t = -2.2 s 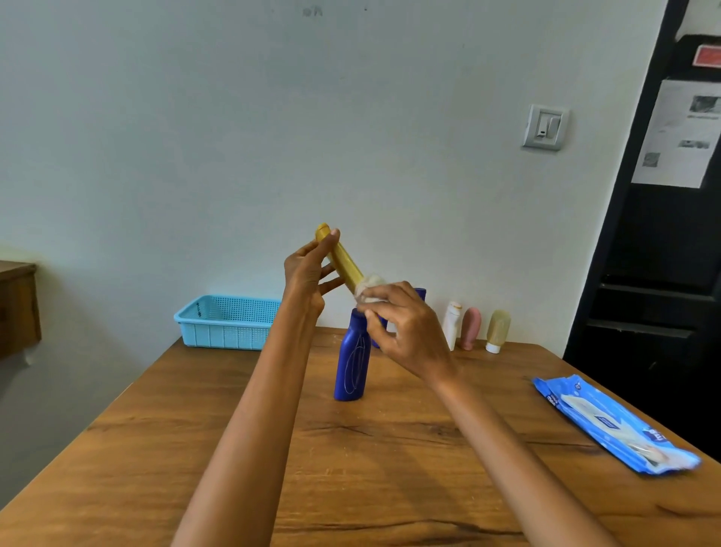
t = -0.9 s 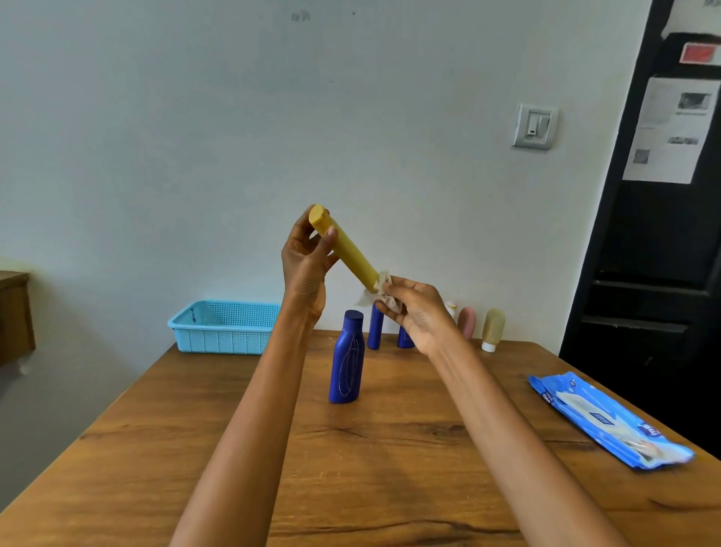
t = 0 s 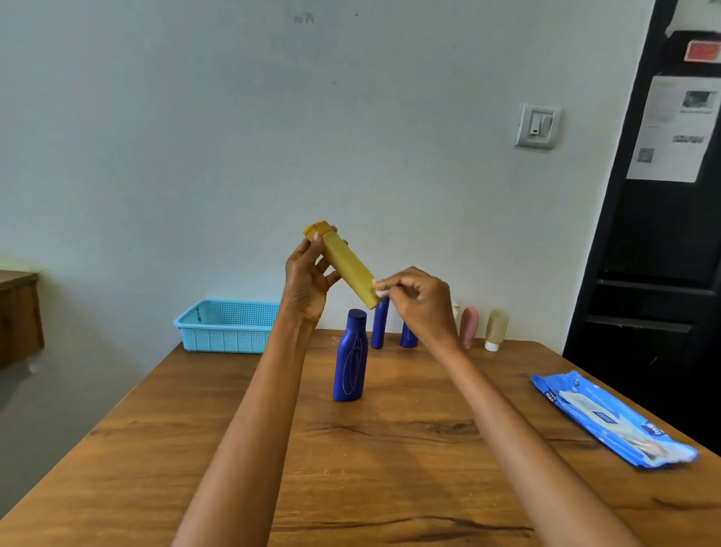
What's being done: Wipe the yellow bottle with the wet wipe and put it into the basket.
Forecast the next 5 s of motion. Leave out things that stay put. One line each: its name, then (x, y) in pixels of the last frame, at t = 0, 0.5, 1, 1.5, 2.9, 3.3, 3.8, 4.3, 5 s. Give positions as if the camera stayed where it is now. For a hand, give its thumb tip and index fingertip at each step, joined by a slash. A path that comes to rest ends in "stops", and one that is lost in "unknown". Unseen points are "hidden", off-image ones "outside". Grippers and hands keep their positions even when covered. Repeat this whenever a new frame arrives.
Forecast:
yellow bottle: (346, 265) (333, 263) (355, 271) (348, 262) (305, 282) (308, 286) (311, 283) (314, 285) (306, 269)
white wet wipe: (382, 291) (364, 281) (348, 253) (379, 264) (310, 238) (313, 244) (312, 234) (315, 233) (337, 246)
left hand: (322, 235)/(332, 228) (312, 234)/(323, 226) (339, 228)/(340, 228) (323, 229)/(326, 211) (329, 254)/(312, 227) (330, 259)/(314, 233) (335, 255)/(320, 231) (340, 259)/(321, 232) (321, 244)/(295, 218)
right hand: (387, 284)/(376, 281) (369, 289)/(361, 275) (351, 258)/(349, 246) (376, 250)/(371, 245) (319, 230)/(305, 232) (323, 233)/(308, 236) (330, 232)/(309, 231) (326, 230)/(311, 225) (342, 231)/(329, 227)

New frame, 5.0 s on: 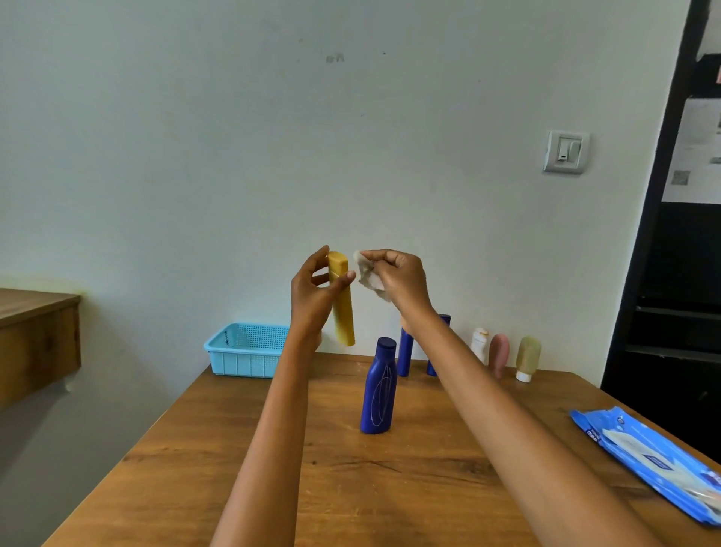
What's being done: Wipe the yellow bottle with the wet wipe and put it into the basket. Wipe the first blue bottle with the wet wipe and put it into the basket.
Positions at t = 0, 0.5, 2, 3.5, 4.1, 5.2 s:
yellow bottle: (341, 299) (295, 288) (246, 323) stops
white wet wipe: (368, 274) (335, 320) (289, 309) (481, 293) (441, 294) (447, 303)
dark blue bottle: (380, 387) (380, 387) (380, 387) (477, 330) (456, 323) (448, 323)
left hand: (352, 271)/(326, 246) (299, 258)/(279, 239) (254, 307)/(248, 277) (466, 278)/(456, 267) (434, 276)/(420, 266) (421, 276)/(408, 273)
right hand: (373, 260)/(360, 255) (335, 310)/(325, 310) (290, 307)/(286, 303) (481, 279)/(470, 271) (444, 291)/(443, 282) (435, 318)/(435, 288)

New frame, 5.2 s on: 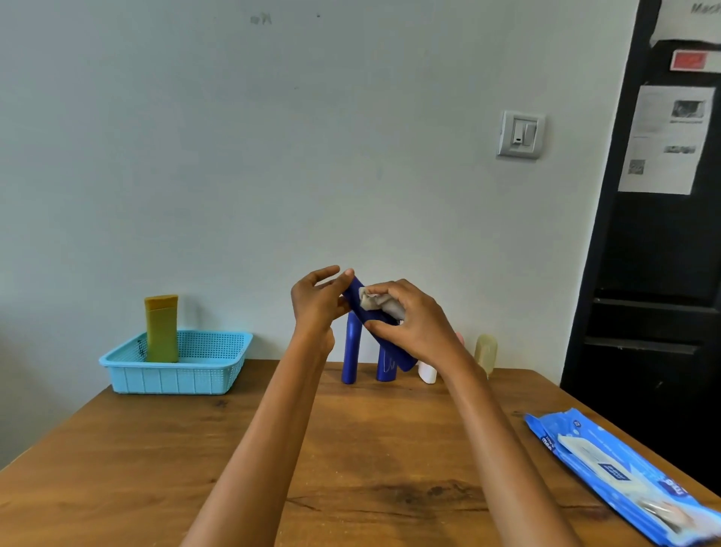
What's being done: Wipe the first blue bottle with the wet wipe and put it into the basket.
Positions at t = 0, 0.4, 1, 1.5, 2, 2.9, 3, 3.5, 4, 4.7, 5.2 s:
white wet wipe: (380, 302) (385, 296) (388, 290) (372, 296) (363, 296) (376, 320) (379, 324) (392, 322) (383, 317) (377, 330) (396, 314)
dark blue bottle: (380, 326) (382, 321) (395, 336) (382, 334) (373, 332) (363, 309) (359, 309) (369, 314) (373, 319) (369, 321) (379, 332)
left hand: (351, 270)/(339, 268) (368, 280)/(359, 277) (390, 291)/(383, 284) (371, 289)/(367, 285) (359, 292)/(351, 287) (339, 277)/(328, 272) (338, 278)/(325, 273) (344, 282)/(334, 277) (349, 283)/(339, 276) (346, 287)/(338, 281) (357, 290)/(369, 280)
right hand: (366, 320)/(366, 285) (361, 314)/(374, 272) (396, 283)/(390, 273) (376, 293)/(374, 285) (371, 303)/(363, 287) (380, 317)/(373, 301) (387, 330)/(374, 304) (393, 326)/(393, 325) (386, 306)/(380, 304) (381, 331)/(372, 328) (382, 315)/(381, 302)

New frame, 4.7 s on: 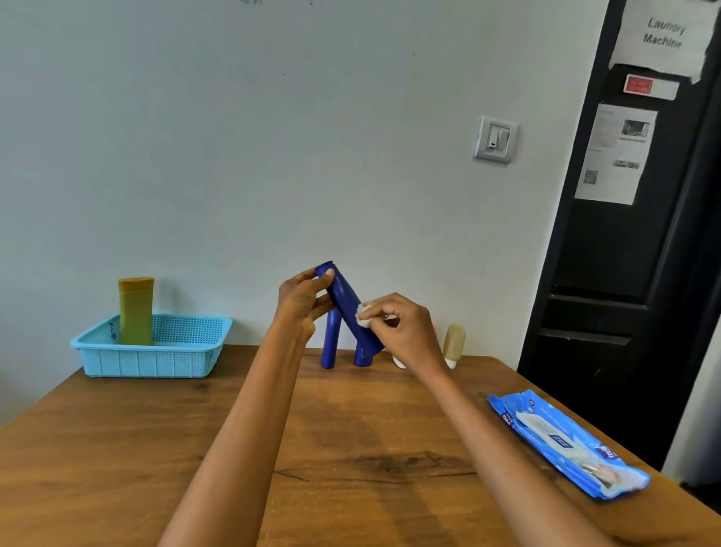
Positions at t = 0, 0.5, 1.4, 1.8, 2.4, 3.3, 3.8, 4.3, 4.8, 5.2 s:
white wet wipe: (364, 315) (382, 300) (385, 290) (383, 273) (376, 285) (363, 311) (354, 311) (356, 316) (328, 288) (360, 319)
dark blue bottle: (350, 308) (361, 318) (375, 325) (372, 324) (361, 310) (337, 301) (329, 297) stops
left hand: (335, 274)/(325, 269) (346, 277)/(357, 268) (376, 281)/(369, 280) (369, 286)/(371, 285) (347, 272)/(349, 272) (322, 267)/(319, 268) (314, 266)/(307, 265) (309, 268)/(302, 266) (318, 271)/(313, 277) (311, 267)/(301, 266)
right hand: (367, 316)/(359, 313) (369, 301)/(367, 289) (381, 286)/(382, 276) (373, 264)/(375, 265) (365, 278)/(361, 270) (367, 320)/(365, 298) (359, 331)/(357, 298) (361, 339)/(358, 303) (342, 317)/(323, 286) (365, 327)/(363, 308)

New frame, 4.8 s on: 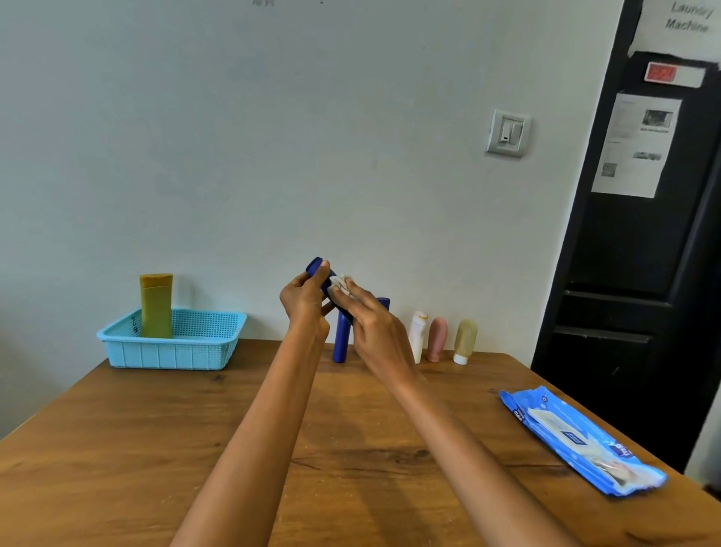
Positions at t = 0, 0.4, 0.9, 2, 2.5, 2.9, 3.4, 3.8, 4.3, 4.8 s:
white wet wipe: (339, 283) (371, 314) (378, 339) (378, 345) (379, 287) (377, 293) (374, 293) (386, 298) (385, 312) (381, 316)
dark blue bottle: (333, 293) (339, 294) (343, 297) (359, 304) (367, 320) (367, 324) (365, 326) (371, 327) (370, 327) (367, 321)
left hand: (329, 266)/(324, 272) (322, 263)/(313, 262) (332, 267)/(320, 257) (359, 275)/(358, 258) (365, 280)/(365, 271) (366, 283)/(366, 276) (360, 285)/(364, 283) (366, 283)/(369, 281) (373, 294)/(373, 284) (363, 288)/(363, 278)
right hand: (352, 312)/(334, 281) (376, 322)/(373, 303) (376, 333)/(373, 331) (373, 336)/(369, 332) (379, 288)/(375, 274) (381, 289)/(376, 275) (376, 289)/(371, 275) (378, 293)/(388, 277) (385, 294)/(375, 301) (376, 293)/(371, 306)

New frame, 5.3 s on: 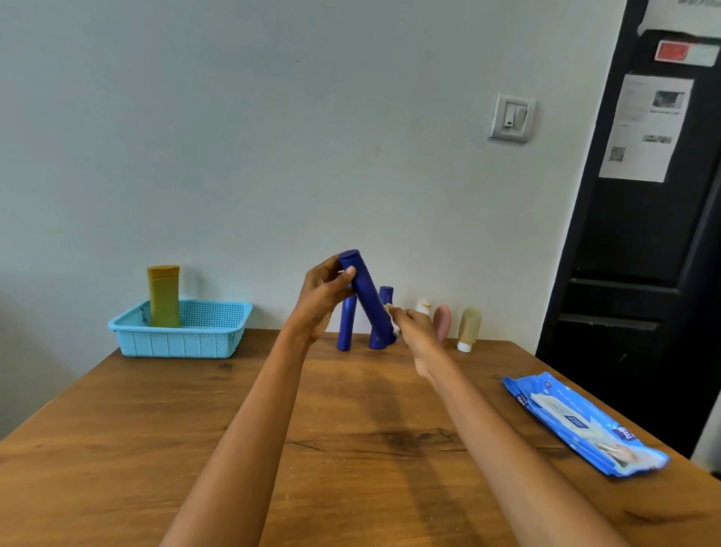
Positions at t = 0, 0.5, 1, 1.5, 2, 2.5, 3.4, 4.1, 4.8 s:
white wet wipe: (392, 319) (397, 274) (389, 318) (385, 295) (371, 300) (369, 273) (366, 339) (368, 298) (385, 315)
dark blue bottle: (368, 298) (374, 304) (362, 295) (374, 306) (359, 303) (369, 310) (339, 307) (359, 328) (376, 348)
left hand: (354, 272)/(359, 257) (362, 277)/(366, 265) (349, 271)/(350, 258) (362, 277)/(367, 267) (344, 275)/(347, 265) (360, 275)/(359, 269) (326, 273)/(310, 270) (361, 292)/(345, 289) (385, 314)/(373, 313)
right hand: (388, 304)/(385, 319) (396, 264)/(396, 258) (389, 305)/(382, 296) (380, 281)/(381, 272) (368, 305)/(366, 285) (371, 270)/(370, 263) (368, 333)/(365, 334) (367, 298)/(364, 290) (386, 315)/(386, 303)

